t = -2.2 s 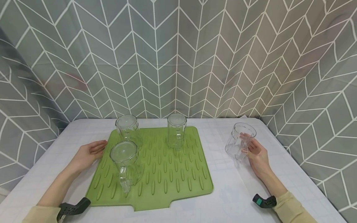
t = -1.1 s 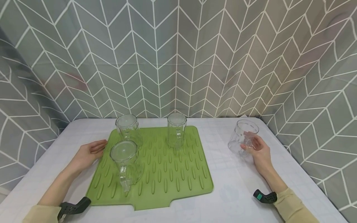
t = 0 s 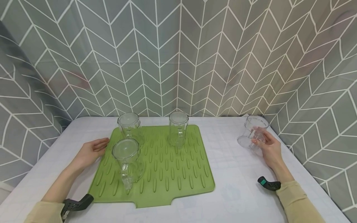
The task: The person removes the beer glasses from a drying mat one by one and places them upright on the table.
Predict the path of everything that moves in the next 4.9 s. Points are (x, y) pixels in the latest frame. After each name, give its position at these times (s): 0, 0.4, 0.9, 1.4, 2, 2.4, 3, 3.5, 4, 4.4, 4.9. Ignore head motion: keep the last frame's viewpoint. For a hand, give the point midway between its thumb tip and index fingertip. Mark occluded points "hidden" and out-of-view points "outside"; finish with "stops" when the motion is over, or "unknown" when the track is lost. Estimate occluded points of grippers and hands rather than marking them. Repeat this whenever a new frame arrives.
right hand: (256, 135) (259, 134) (258, 133) (260, 133) (261, 132) (267, 130) (273, 123) (272, 119) (266, 117) (256, 117) (240, 119)

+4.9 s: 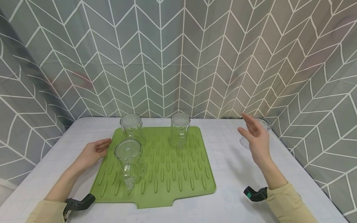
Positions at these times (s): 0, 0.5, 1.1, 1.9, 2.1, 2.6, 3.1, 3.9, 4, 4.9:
right hand: (242, 121) (224, 124) (204, 126) (192, 123) (189, 123) (184, 122) stops

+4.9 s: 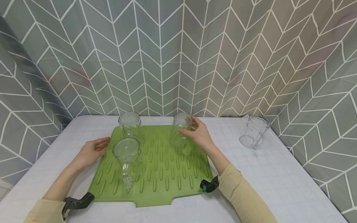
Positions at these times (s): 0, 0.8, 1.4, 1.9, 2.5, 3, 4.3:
clear beer mug: (181, 129) (185, 129) (189, 130) (190, 129) (190, 127) (188, 123) (186, 119)
right hand: (183, 123) (190, 122) (195, 124) (197, 125) (199, 123) (198, 121) (196, 120)

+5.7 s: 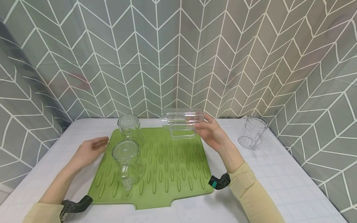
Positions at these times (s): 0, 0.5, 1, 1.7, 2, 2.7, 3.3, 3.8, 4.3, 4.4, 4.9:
clear beer mug: (182, 120) (181, 120) (181, 120) (179, 120) (178, 120) (176, 121) (172, 123) (169, 124) (167, 127) stops
left hand: (104, 143) (106, 139) (108, 135) (109, 132) (110, 132) (114, 132) (120, 134) (127, 138) (134, 145) stops
right hand: (193, 120) (193, 119) (192, 119) (191, 119) (191, 119) (190, 120) (185, 122) (183, 124) (181, 124) stops

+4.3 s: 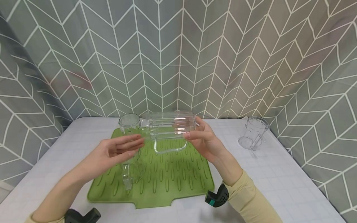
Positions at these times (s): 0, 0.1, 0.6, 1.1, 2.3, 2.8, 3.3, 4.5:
clear beer mug: (168, 126) (168, 126) (168, 127) (167, 127) (166, 127) (165, 128) (163, 130) (160, 136)
left hand: (136, 144) (137, 144) (137, 144) (137, 142) (130, 137) (128, 135) (128, 136) (134, 140)
right hand: (183, 124) (182, 125) (181, 126) (180, 126) (175, 131) (172, 134) (167, 137) (162, 146)

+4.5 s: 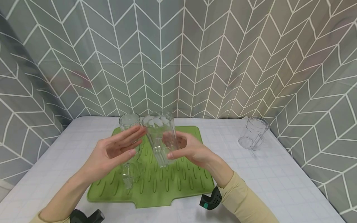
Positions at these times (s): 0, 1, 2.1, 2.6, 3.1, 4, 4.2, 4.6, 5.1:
clear beer mug: (161, 136) (165, 145) (168, 150) stops
left hand: (134, 140) (139, 145) (143, 150) (143, 149) (134, 141) (99, 125) (100, 129) (102, 140) (103, 144)

